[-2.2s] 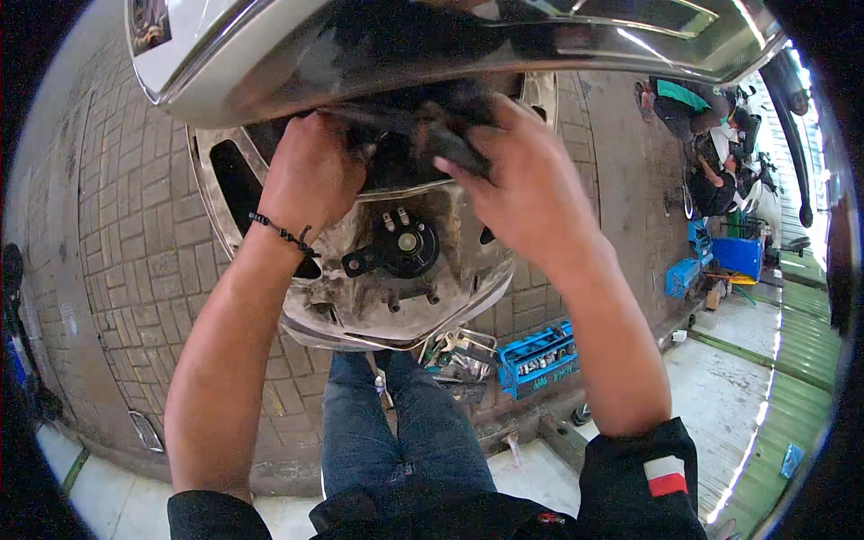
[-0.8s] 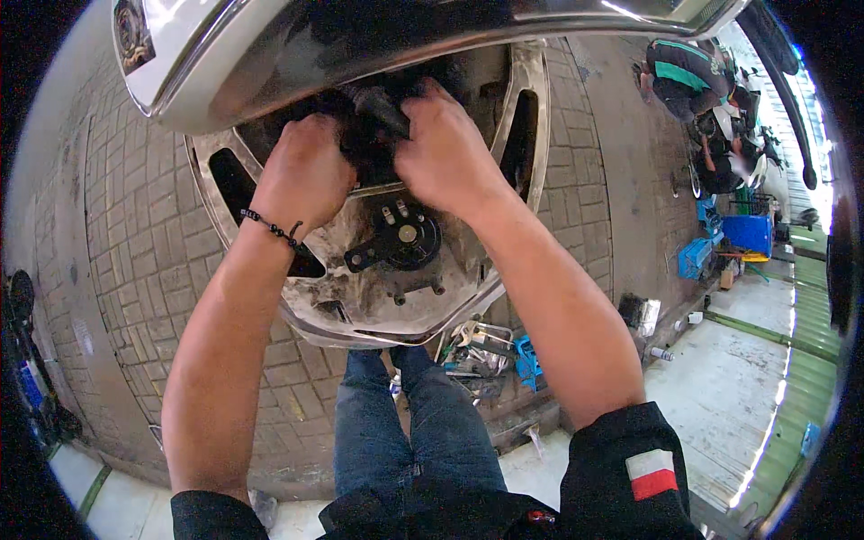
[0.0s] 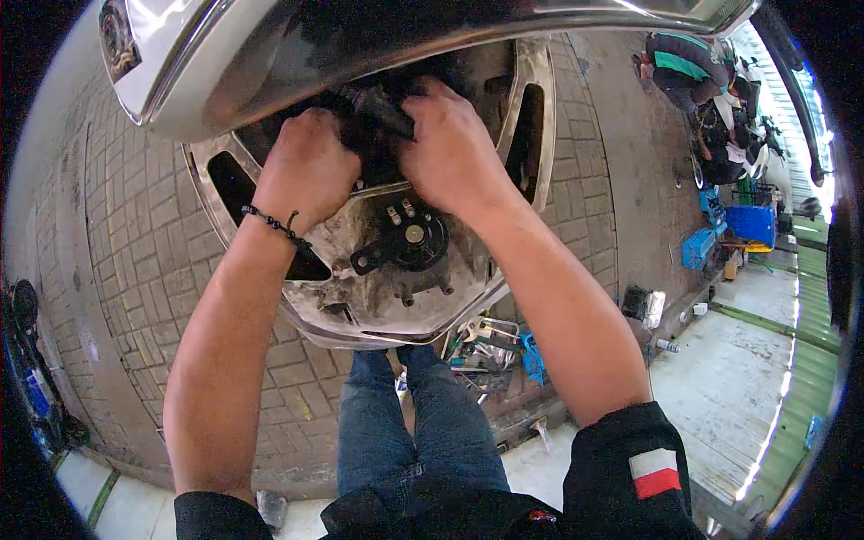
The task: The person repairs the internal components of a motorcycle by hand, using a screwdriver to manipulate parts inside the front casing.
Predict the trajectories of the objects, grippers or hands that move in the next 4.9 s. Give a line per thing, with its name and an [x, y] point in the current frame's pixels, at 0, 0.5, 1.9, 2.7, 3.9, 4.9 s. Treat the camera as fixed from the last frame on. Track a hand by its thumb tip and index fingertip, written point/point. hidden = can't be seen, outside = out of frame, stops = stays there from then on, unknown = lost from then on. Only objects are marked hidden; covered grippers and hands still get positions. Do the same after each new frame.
rusty metal snips with dark handles: [381, 107] [377, 116] [412, 138] [401, 226] stops
black sleeved wiring harness: [355, 135] [355, 137] [359, 146] [345, 147] [362, 153] [313, 128]
left hand: [339, 154]/[332, 144] [342, 159]/[334, 149] [358, 151]/[362, 124] [361, 144]/[344, 127] [349, 153]/[343, 125] [314, 138]/[314, 116]
right hand: [412, 140]/[405, 114] [403, 133]/[399, 125] [419, 165]/[443, 143] [451, 254]/[437, 222] [389, 127]/[381, 121] [382, 142]/[370, 126]

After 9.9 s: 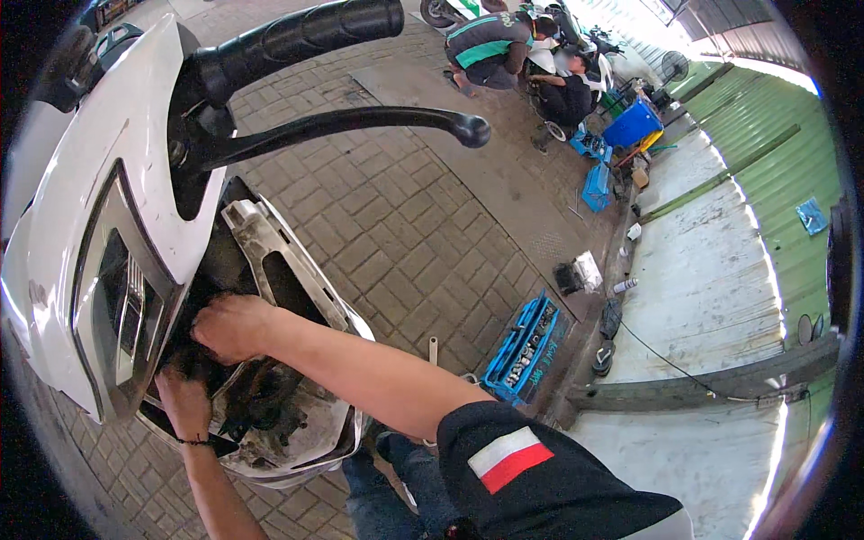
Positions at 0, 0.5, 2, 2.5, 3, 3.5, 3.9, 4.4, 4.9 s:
black sleeved wiring harness: [186, 360] [187, 357] [199, 349] stops
right hand: [221, 347]/[219, 338] [218, 346]/[210, 339] [219, 340]/[213, 325] [221, 326]/[203, 319] stops

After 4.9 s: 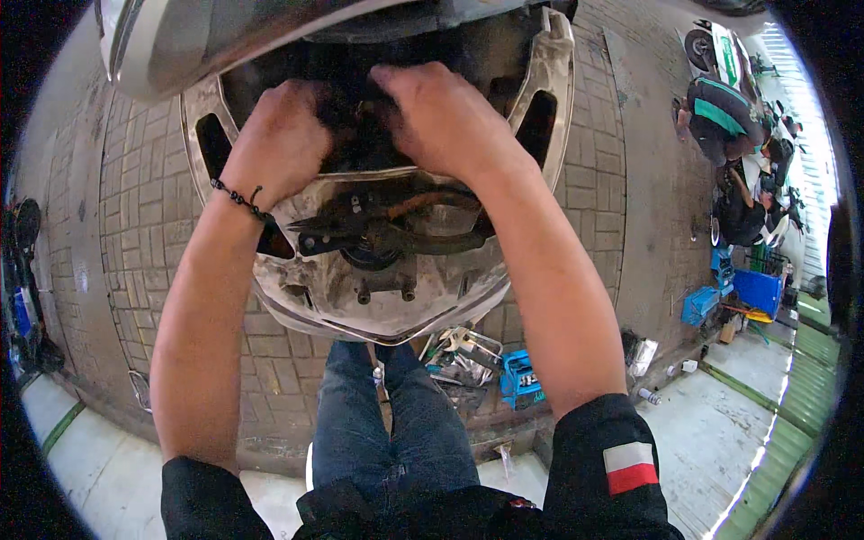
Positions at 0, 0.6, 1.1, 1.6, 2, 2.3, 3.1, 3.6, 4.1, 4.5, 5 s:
left hand: [336, 129]/[332, 112] [331, 125]/[324, 109] [329, 124]/[326, 116] [346, 115]/[340, 101] [330, 120]/[331, 105] [348, 119]/[338, 104] [355, 128]/[351, 112] [344, 125]/[340, 106] [350, 131]/[348, 112] [346, 125]/[348, 113] [335, 125]/[337, 116]
right hand: [401, 110]/[386, 85] [394, 108]/[374, 77] [382, 110]/[373, 78] [384, 106]/[371, 79] [389, 113]/[376, 91] [391, 114]/[375, 92] [393, 118]/[385, 71] [395, 121]/[382, 82] [413, 121]/[393, 106] [394, 111]/[393, 63] [395, 111]/[388, 70]

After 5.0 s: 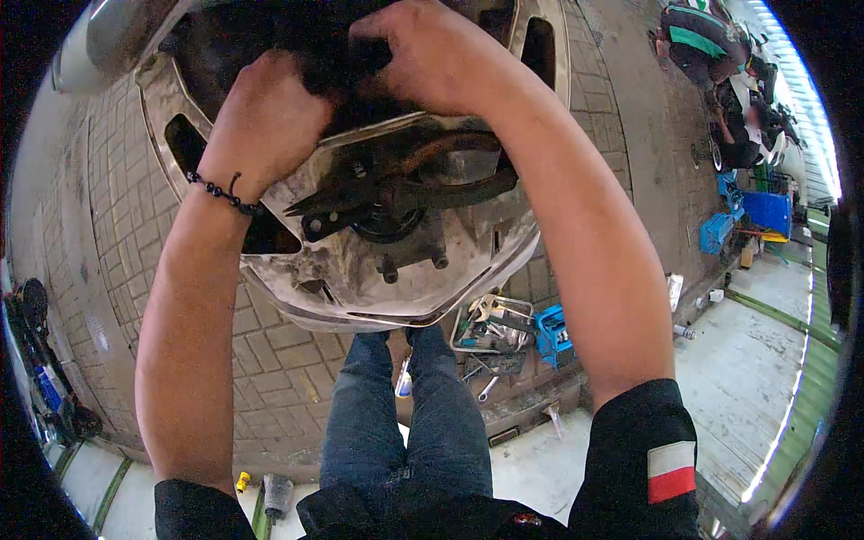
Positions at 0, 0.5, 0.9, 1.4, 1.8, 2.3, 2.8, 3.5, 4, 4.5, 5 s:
black sleeved wiring harness: [336, 67] [333, 68] [334, 65] [336, 65] [336, 62] [336, 53] [327, 58] [321, 64] [313, 65] stops
left hand: [316, 98]/[316, 89] [332, 100]/[338, 77] [331, 97]/[337, 82] [326, 94]/[323, 79] [333, 97]/[339, 72] [334, 73]/[329, 40] [321, 73]/[324, 49] [320, 79]/[313, 62] [315, 77]/[320, 57] [307, 80]/[313, 62] [305, 87]/[324, 58]
right hand: [380, 67]/[361, 31] [386, 71]/[360, 33] [379, 66]/[359, 29] [371, 66]/[354, 23] [374, 62]/[360, 19] [395, 56]/[369, 28] [359, 80]/[357, 54] [358, 91]/[360, 69] [351, 102]/[363, 80] [343, 111]/[349, 86] [347, 111]/[348, 84]

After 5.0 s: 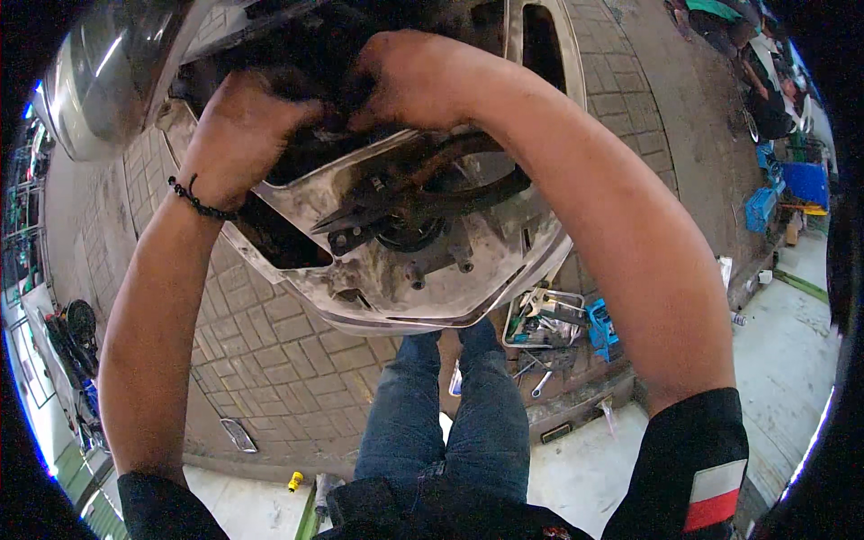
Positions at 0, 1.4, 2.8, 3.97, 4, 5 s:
rusty metal snips with dark handles: [416, 196] [416, 185] [423, 73] [424, 82] [425, 77] [432, 55]
left hand: [315, 112]/[328, 81] [328, 119]/[326, 100] [327, 112]/[320, 91] [324, 116]/[337, 101] [329, 113]/[341, 101] [335, 108]/[327, 91]
right hand: [362, 127]/[361, 100] [477, 177]/[450, 153] [520, 101]/[488, 65] [522, 107]/[479, 71] [527, 101]/[481, 66] [529, 81]/[510, 61]

